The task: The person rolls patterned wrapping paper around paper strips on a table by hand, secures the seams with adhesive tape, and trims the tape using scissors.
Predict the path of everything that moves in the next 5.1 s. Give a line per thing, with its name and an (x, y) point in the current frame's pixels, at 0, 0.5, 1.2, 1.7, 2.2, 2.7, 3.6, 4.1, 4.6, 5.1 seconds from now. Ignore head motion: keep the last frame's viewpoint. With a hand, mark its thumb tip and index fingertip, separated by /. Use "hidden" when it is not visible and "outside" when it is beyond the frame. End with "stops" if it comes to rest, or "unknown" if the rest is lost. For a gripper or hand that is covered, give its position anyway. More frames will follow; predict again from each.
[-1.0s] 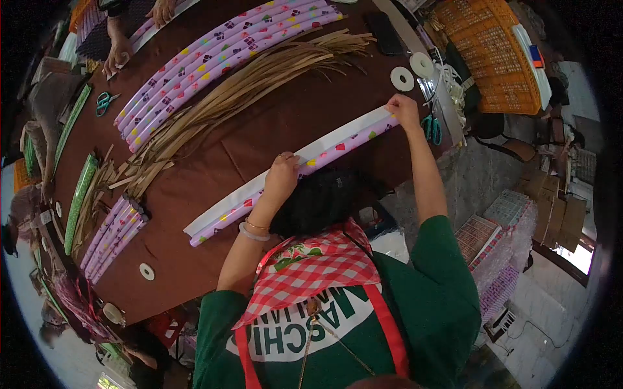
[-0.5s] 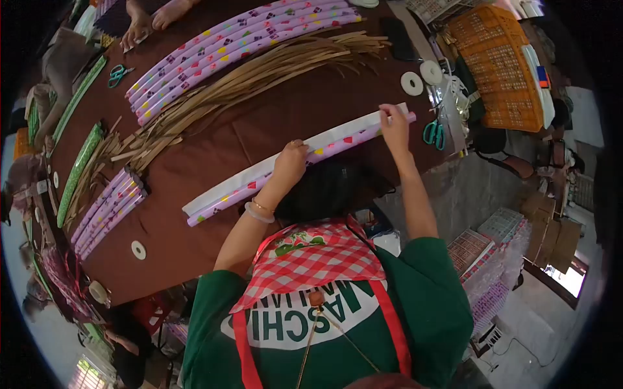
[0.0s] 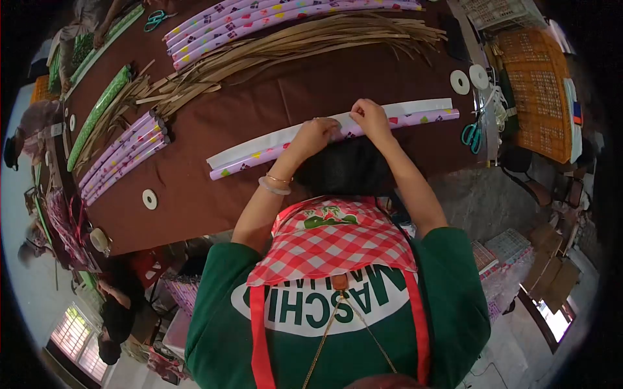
purple patterned wrapping paper roll: (333, 132) (320, 137) (317, 138) (310, 140) (304, 141) (303, 141) (303, 140) (317, 138) (331, 133) (339, 128)
white tape backing strip: hidden hidden hidden hidden hidden hidden (229, 152) (407, 117) (541, 198) (510, 95)
left hand: (333, 130)/(336, 124) (253, 145)/(254, 141) (207, 159)/(206, 155) (210, 164)/(208, 161) (213, 163)/(214, 162) (213, 163)/(213, 162) stops
right hand: (352, 114)/(356, 111) (347, 117)/(355, 114) (360, 114)/(358, 109) (245, 151)/(246, 146) (210, 160)/(213, 156) (210, 158)/(213, 155) (233, 149)/(236, 145) (487, 128)/(479, 123) (570, 204)/(565, 198) (525, 116)/(526, 120)

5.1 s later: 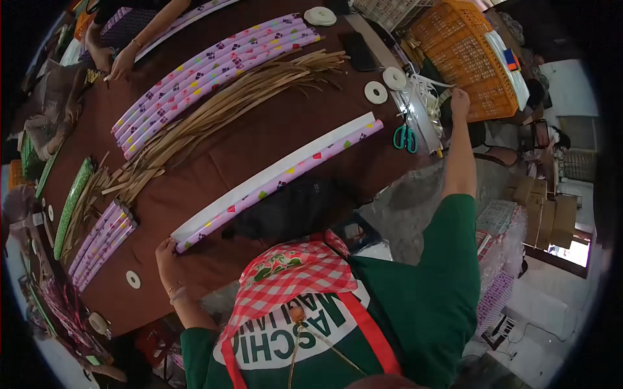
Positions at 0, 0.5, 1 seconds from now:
purple patterned wrapping paper roll: (277, 178) (270, 186) (266, 188)
right hand: (451, 93)/(454, 96) (306, 159)/(309, 156) (279, 164)/(283, 161)

